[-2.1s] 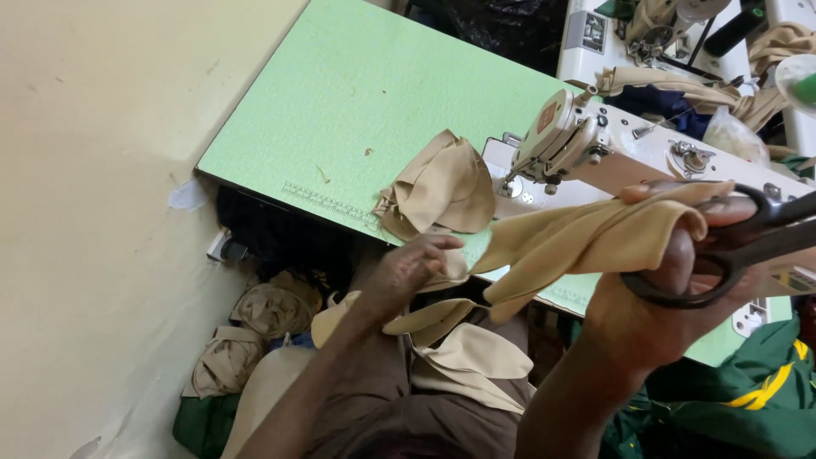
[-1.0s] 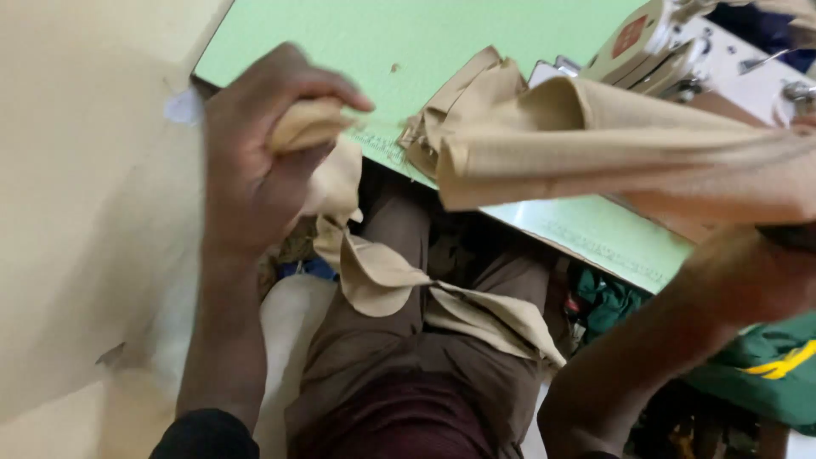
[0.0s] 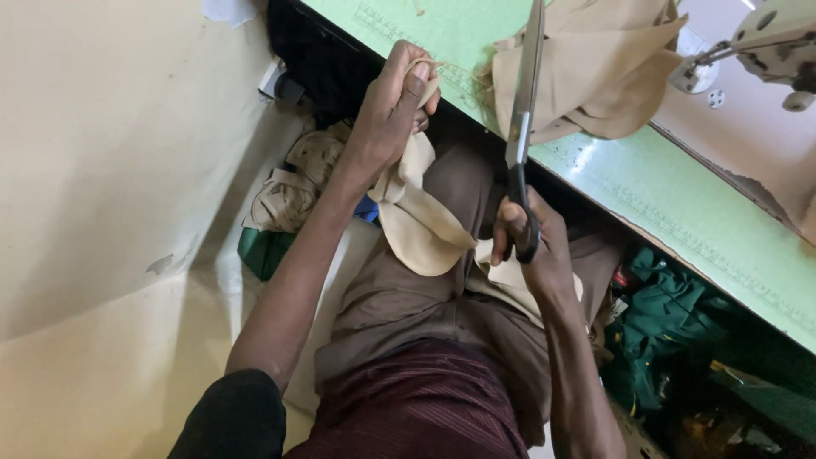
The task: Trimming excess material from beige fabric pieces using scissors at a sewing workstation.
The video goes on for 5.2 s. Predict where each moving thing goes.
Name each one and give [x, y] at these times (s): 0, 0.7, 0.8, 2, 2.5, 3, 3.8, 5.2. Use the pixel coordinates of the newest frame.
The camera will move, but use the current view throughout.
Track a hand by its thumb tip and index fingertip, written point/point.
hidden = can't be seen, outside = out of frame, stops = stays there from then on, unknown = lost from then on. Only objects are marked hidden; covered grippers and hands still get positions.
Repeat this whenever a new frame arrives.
large black-handled scissors: [519, 134] [569, 166] [628, 169] outside outside outside [512, 135] outside
thread-linked chain of beige fabric pieces: [414, 210] [411, 234] [430, 255] [489, 258] [573, 127] [512, 170] [422, 186] [401, 228]
left hand: [424, 75]/[435, 78] [416, 103]/[431, 118] [469, 139]/[485, 148] [359, 223]/[370, 200] [497, 119]/[496, 114] [516, 200]/[527, 209] [435, 103]/[427, 77] [443, 157]/[447, 163]
right hand: [502, 211]/[497, 234] [497, 260]/[505, 263] [497, 242]/[527, 233] outside unknown

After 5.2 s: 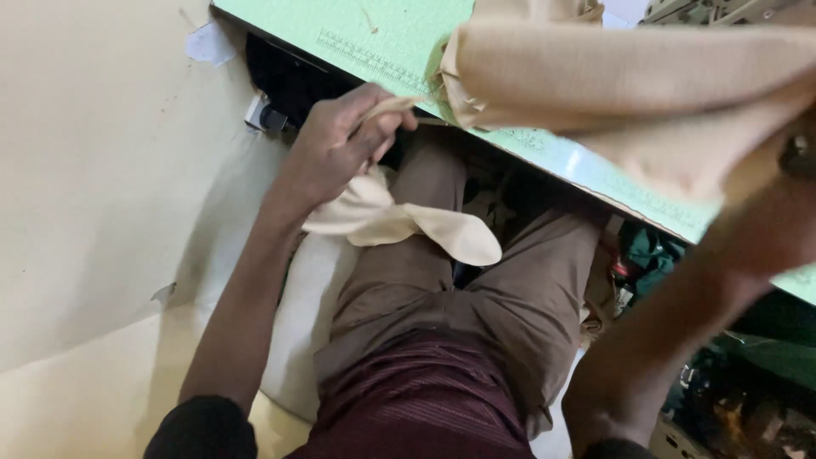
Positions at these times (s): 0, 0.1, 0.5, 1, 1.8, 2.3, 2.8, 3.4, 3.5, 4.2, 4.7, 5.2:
large black-handled scissors: [801, 153] [783, 59] [472, 203] [527, 113] [750, 171] [684, 75] [773, 24] [462, 184] [467, 145] [618, 72] [676, 77] [536, 158]
thread-linked chain of beige fabric pieces: [376, 198] [376, 173] [383, 173] [405, 181] [419, 121] [515, 162] [433, 91] [415, 104] [421, 109] [434, 154] [509, 170] [412, 98]
left hand: [403, 125]/[411, 137] [419, 95]/[418, 110] [404, 72]/[408, 85] [406, 102]/[414, 114] outside/[217, 16] [545, 138]/[560, 74] [429, 106]/[425, 115] [416, 81]/[431, 94] [417, 86]/[431, 78] [385, 104]/[414, 88] [528, 154]/[544, 92] [404, 125]/[418, 132]
right hand: [802, 78]/[788, 69] [780, 51]/[777, 55] [478, 258]/[466, 265] [457, 183]/[470, 187] [714, 134]/[710, 113] [586, 105]/[611, 100] outside [474, 247]/[444, 252] [468, 208]/[452, 222] [499, 151]/[525, 146] [535, 150]/[567, 134] [775, 70]/[791, 33]

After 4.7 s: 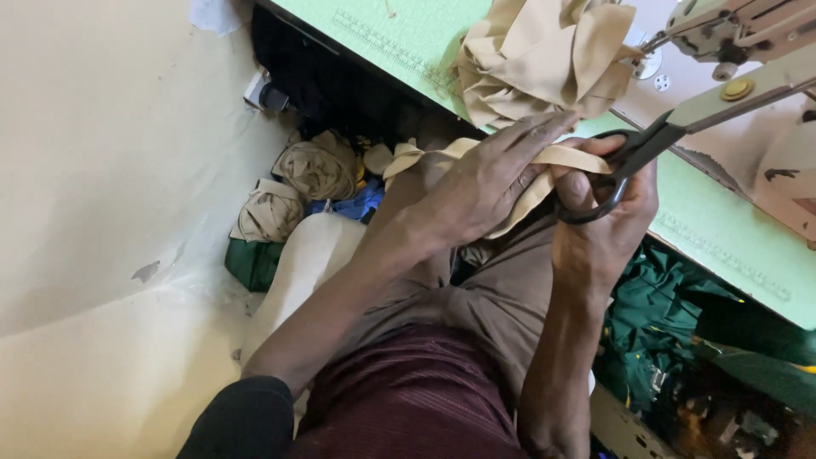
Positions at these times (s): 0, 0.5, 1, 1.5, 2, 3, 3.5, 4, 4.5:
large black-handled scissors: [714, 102] [557, 168] [474, 203] [553, 88] [719, 77] [768, 60] [475, 114] [469, 185] [581, 83]
thread-linked chain of beige fabric pieces: [529, 179] [438, 96] [414, 103] [413, 126] [506, 124] [413, 127] [408, 139] [396, 124] [422, 181]
left hand: [548, 164]/[573, 103] [429, 124]/[440, 131] [423, 69]/[430, 89] [412, 90]/[425, 95] [411, 58]/[414, 57] [451, 90]/[449, 87] [435, 64]/[439, 94] [412, 53]/[416, 62] [439, 103]/[464, 93]
right hand: [562, 161]/[593, 147] [808, 104]/outside [489, 260]/[462, 267] [459, 159]/[473, 158] [559, 114]/[595, 106] [732, 81]/[757, 70] [480, 189]/[462, 202] [479, 258]/[451, 254] [450, 164]/[478, 147]

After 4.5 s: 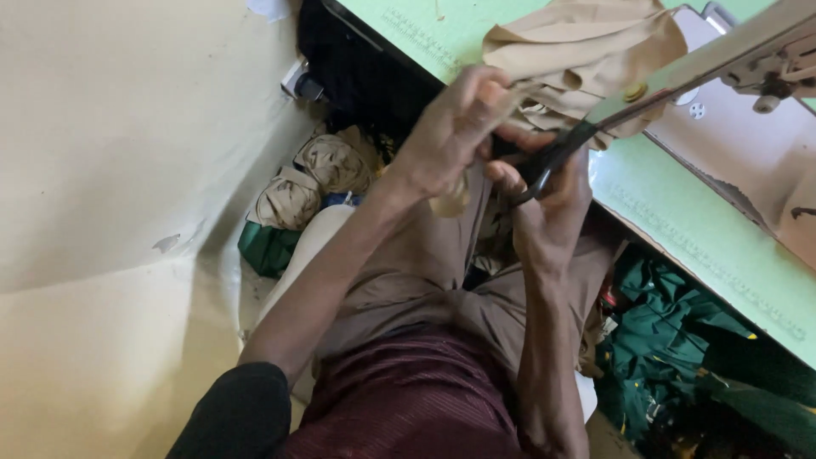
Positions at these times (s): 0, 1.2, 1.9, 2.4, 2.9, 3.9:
large black-handled scissors: [631, 97] [485, 187] hidden hidden outside outside
thread-linked chain of beige fabric pieces: [459, 179] [454, 95] [519, 159] [477, 200] [452, 159] [526, 277]
left hand: [492, 102]/[507, 98] [477, 86]/[477, 93] outside [285, 96]/[294, 90] outside [317, 33]/[337, 59]
right hand: [491, 164]/[517, 151] [495, 256]/[461, 254] [693, 223]/[702, 208] unknown

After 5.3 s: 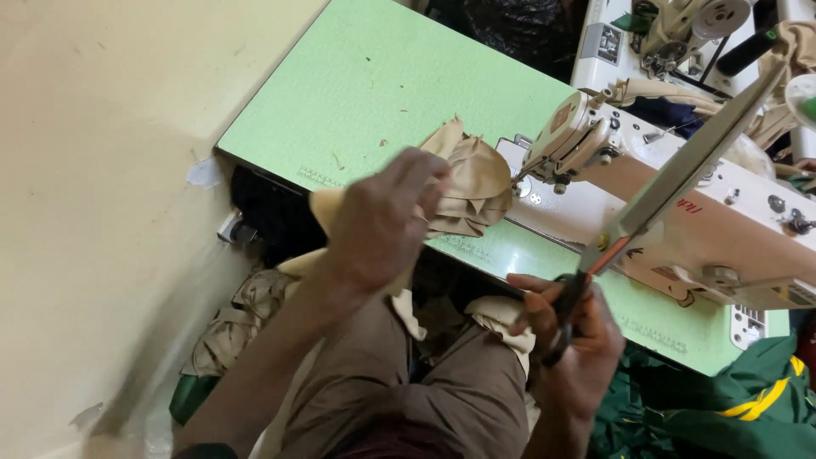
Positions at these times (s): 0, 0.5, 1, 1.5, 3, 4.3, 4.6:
large black-handled scissors: [631, 223] [535, 207] [570, 213] [592, 222] [545, 240] hidden [476, 230]
thread-linked chain of beige fabric pieces: [344, 236] [377, 254] [460, 306] [475, 291] [420, 269] [404, 209] [354, 244]
left hand: [435, 180]/[436, 174] [453, 258]/[482, 228] [469, 311]/[484, 307] [476, 290]/[483, 304] [431, 236]/[453, 237] [386, 230]/[395, 243] [384, 195]/[385, 203]
right hand: [531, 293]/[539, 303] [455, 284]/[471, 280] [491, 284]/[502, 283] [496, 282]/[510, 281] [446, 286]/[466, 278] unknown

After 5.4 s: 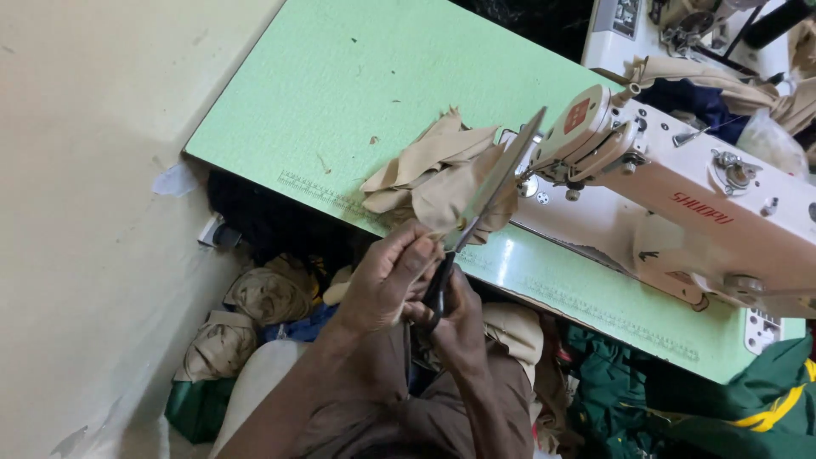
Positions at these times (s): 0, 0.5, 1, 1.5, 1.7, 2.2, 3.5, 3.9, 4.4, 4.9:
large black-handled scissors: [469, 219] [807, 307] [517, 222] [444, 233] [465, 213] [692, 183] [525, 167] [549, 146] [531, 239] [530, 174]
thread-linked chain of beige fabric pieces: [414, 255] [507, 286] [370, 196] [377, 200] [365, 216] [509, 255] [424, 182] [464, 175] [449, 165] [455, 228]
left hand: [417, 234]/[432, 247] [415, 326]/[422, 313] [369, 220]/[361, 208] [367, 215]/[363, 219] [346, 236]/[350, 232] [442, 315]/[431, 319] [436, 77]/[448, 107] [495, 63]/[492, 81] [492, 39]/[503, 51] [500, 159]/[488, 128]
right hand: [398, 298]/[421, 279] [753, 249]/outside [487, 283]/[492, 289] [453, 290]/[421, 307] [460, 261]/[445, 278] [541, 256]/[550, 222] [501, 226]/[484, 253] [528, 191]/[512, 219] [546, 334]/[496, 325] [507, 177]/[516, 138]

